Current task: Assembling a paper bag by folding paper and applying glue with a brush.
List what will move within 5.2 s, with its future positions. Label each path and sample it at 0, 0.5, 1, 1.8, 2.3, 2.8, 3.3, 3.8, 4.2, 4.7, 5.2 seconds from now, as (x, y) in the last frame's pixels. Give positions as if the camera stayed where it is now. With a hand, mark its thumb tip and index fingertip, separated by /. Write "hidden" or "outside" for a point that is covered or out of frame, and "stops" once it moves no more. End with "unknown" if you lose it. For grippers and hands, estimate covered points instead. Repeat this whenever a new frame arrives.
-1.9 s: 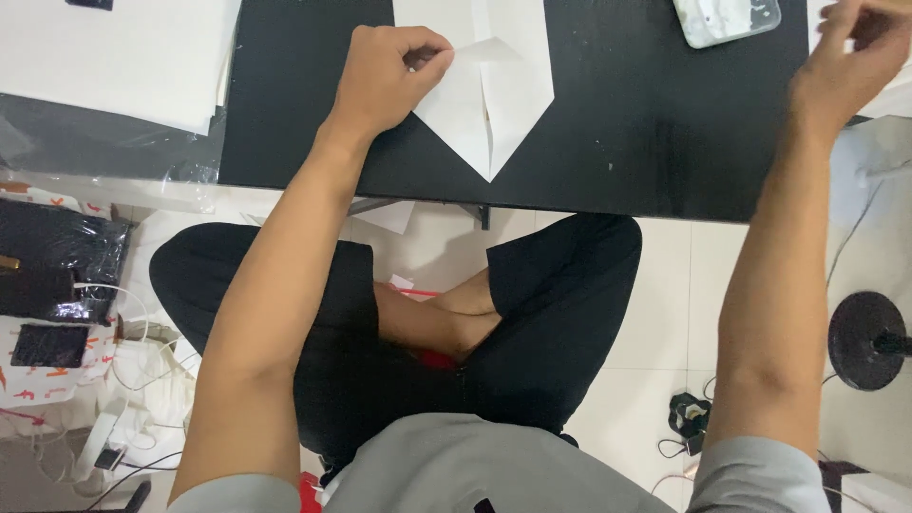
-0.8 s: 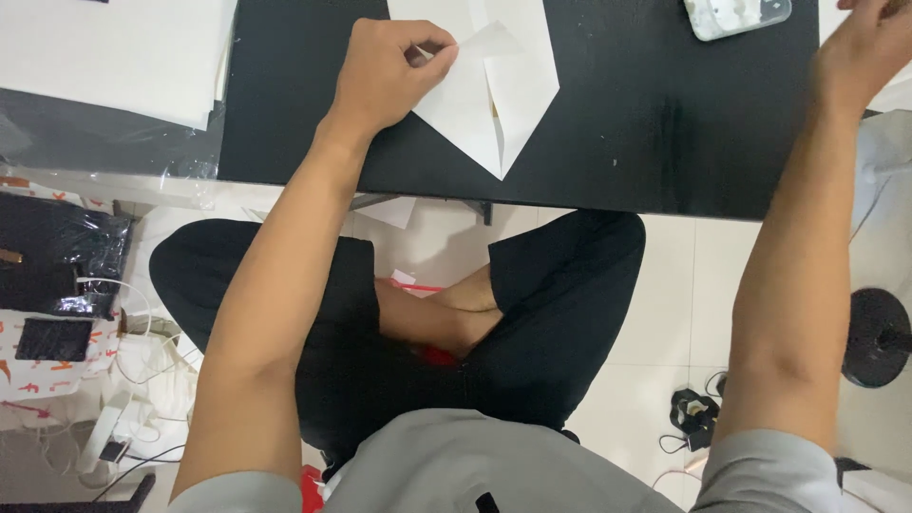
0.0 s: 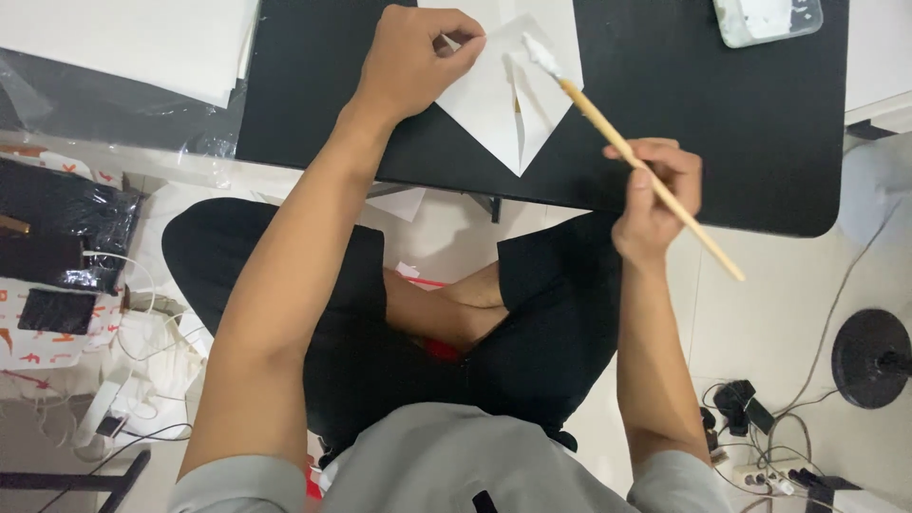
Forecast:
wooden-handled glue brush: (633, 158) (602, 156) (595, 157) (583, 161) (591, 154) (601, 153) (580, 162) (596, 151) stops
left hand: (474, 43)/(476, 35) (473, 44)/(478, 34) (473, 47)/(481, 34) (464, 55)/(479, 34) (453, 54)/(477, 34) (445, 55)/(476, 35) stops
right hand: (641, 166)/(646, 155) (601, 161)/(606, 150) (592, 158)/(594, 145) (576, 160)/(579, 149) (589, 155)/(589, 143) (599, 156)/(601, 144) (576, 159)/(579, 148) (594, 155)/(594, 141) stops

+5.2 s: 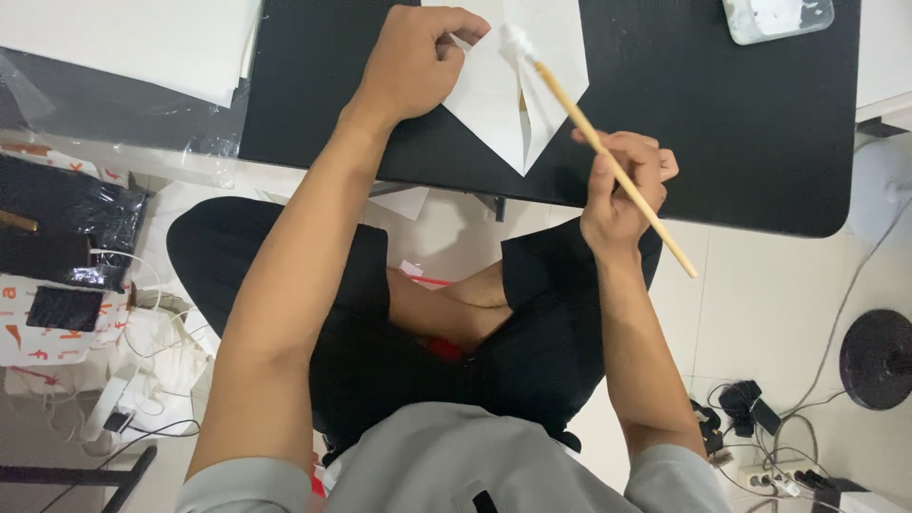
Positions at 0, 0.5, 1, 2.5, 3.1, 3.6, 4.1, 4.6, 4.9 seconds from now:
wooden-handled glue brush: (600, 151) (763, 87) (739, 49) (725, 62) (722, 67) (714, 65) (708, 75) (696, 56) (706, 75)
left hand: (446, 51)/(480, 29) (463, 62)/(479, 29) (471, 55)/(480, 35) stops
right hand: (596, 150)/(597, 138) (748, 78)/(754, 66) (757, 47)/(732, 43) (714, 57)/(697, 56) (708, 57)/(706, 58) (691, 51)/(687, 52) (685, 59)/(683, 59) (678, 41)/(676, 37) (681, 57)/(680, 57)

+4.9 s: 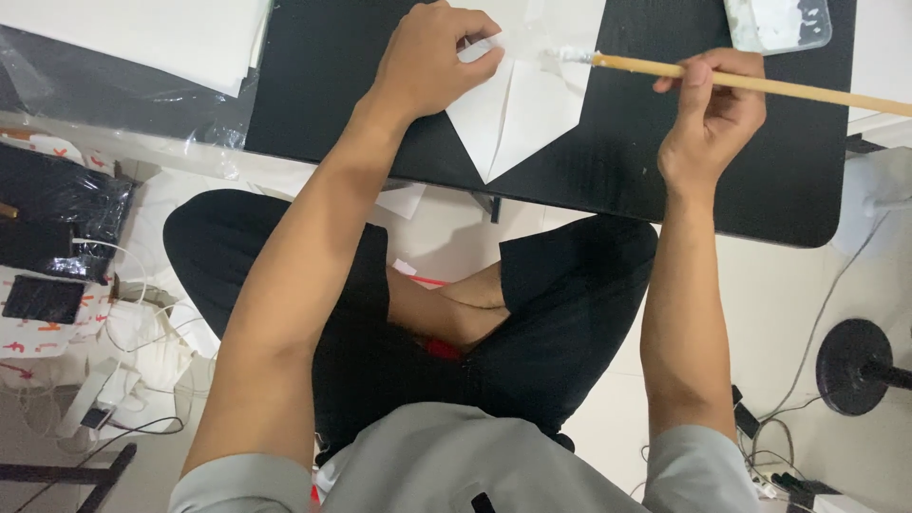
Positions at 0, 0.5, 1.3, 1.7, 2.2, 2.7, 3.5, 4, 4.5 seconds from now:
white folded paper bag: (517, 76) (520, 74) (517, 73) (520, 69) (511, 66) (514, 61) stops
wooden-handled glue brush: (741, 81) (757, 68) outside (839, 42) (808, 37) stops
left hand: (493, 53)/(491, 33) (494, 52)/(493, 33) (487, 57)/(499, 27) (477, 76)/(493, 24) (471, 82)/(487, 30) (474, 85)/(485, 31) (478, 86)/(492, 38) (477, 76)/(505, 60) (478, 86)/(499, 76)
right hand: (698, 62)/(697, 61) (701, 50)/(700, 46) (873, 11)/(885, 13) (795, 58)/(846, 23) outside (561, 126)/(580, 36) (532, 100)/(547, 43) (543, 92)/(535, 53) (547, 92)/(521, 85)

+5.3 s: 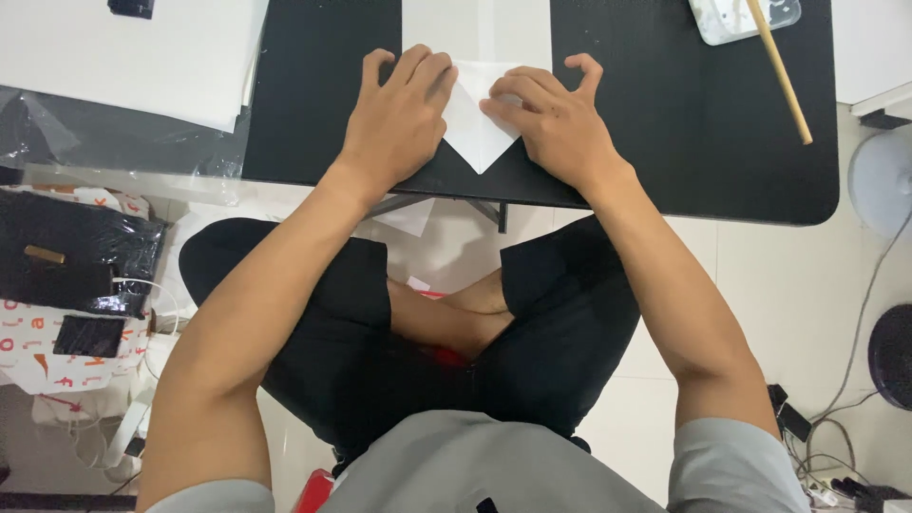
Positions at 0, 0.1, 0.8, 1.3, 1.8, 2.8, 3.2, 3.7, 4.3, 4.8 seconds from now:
white folded paper bag: (477, 71) (478, 72) (477, 72) (475, 69) (473, 68) (477, 92) (473, 105) (473, 107) (477, 96) (470, 90)
left hand: (432, 106)/(448, 66) (439, 105)/(453, 72) (443, 115)/(469, 95) (441, 123)/(461, 110) (420, 164)/(444, 140) (449, 192)/(461, 176) (451, 195)/(453, 196) (453, 209)/(461, 205) (456, 160)/(489, 142) (450, 151)/(480, 133)
right hand: (513, 106)/(487, 105) (515, 106)/(488, 105) (523, 107)/(483, 104) (524, 114)/(486, 101) (527, 121)/(495, 106) (509, 205)/(510, 168) (514, 192)/(507, 183) (515, 191)/(516, 194) (520, 174)/(514, 169) (514, 188)/(510, 171)

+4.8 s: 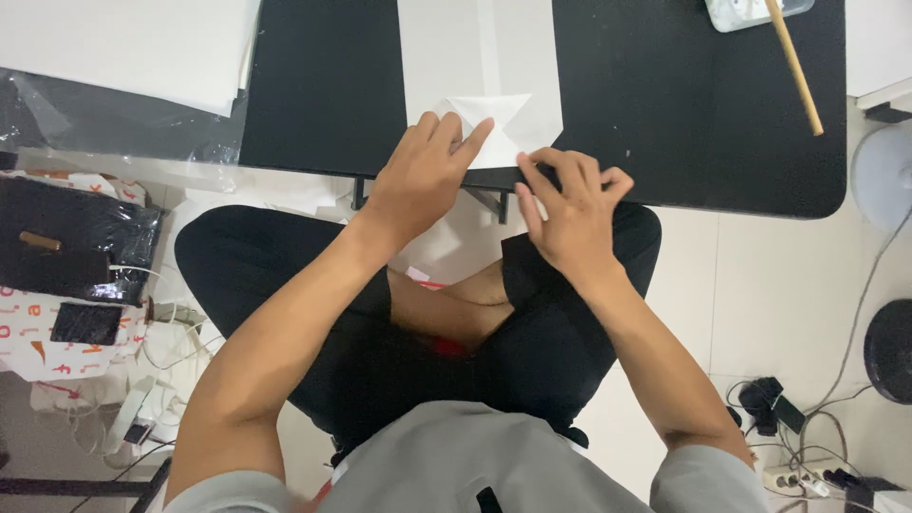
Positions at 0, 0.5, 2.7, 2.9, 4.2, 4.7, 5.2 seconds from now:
wooden-handled glue brush: (777, 19) (777, 19) hidden (802, 70) (713, 182) (705, 202) (706, 202)
left hand: (458, 140)/(489, 123) (452, 148)/(480, 117) (482, 162)/(478, 161) (479, 156)/(473, 158) (479, 152)/(478, 147) stops
right hand: (522, 180)/(519, 162) (652, 129)/(694, 99) unknown

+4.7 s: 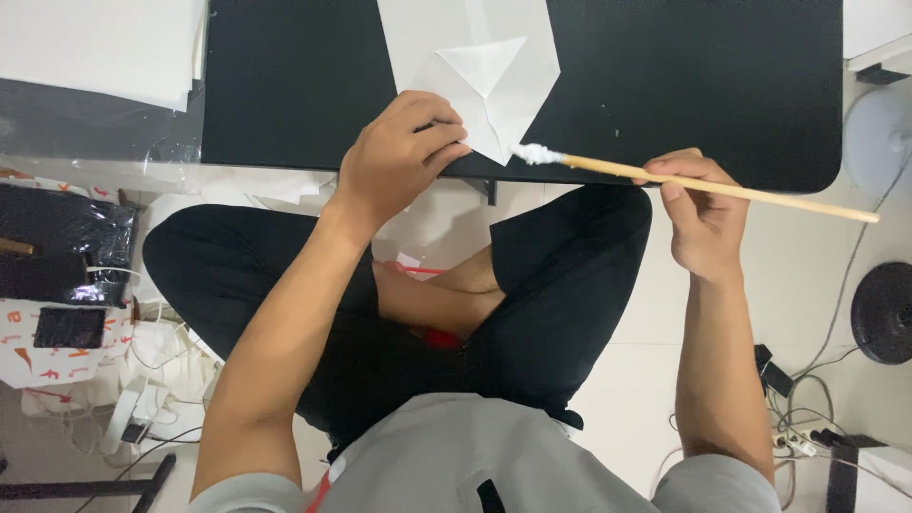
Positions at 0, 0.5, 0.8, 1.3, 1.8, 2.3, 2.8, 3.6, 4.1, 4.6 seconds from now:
wooden-handled glue brush: (695, 184) (696, 183) (702, 175) (704, 172) (706, 170) (709, 168) (697, 179) (717, 182) hidden hidden
right hand: (660, 181)/(657, 168) (660, 182)/(655, 165) (667, 167)/(663, 153) outside/(876, 7) (871, 13)/(851, 18) (685, 164)/(677, 151) (660, 172)/(652, 160) (680, 168)/(674, 159) unknown

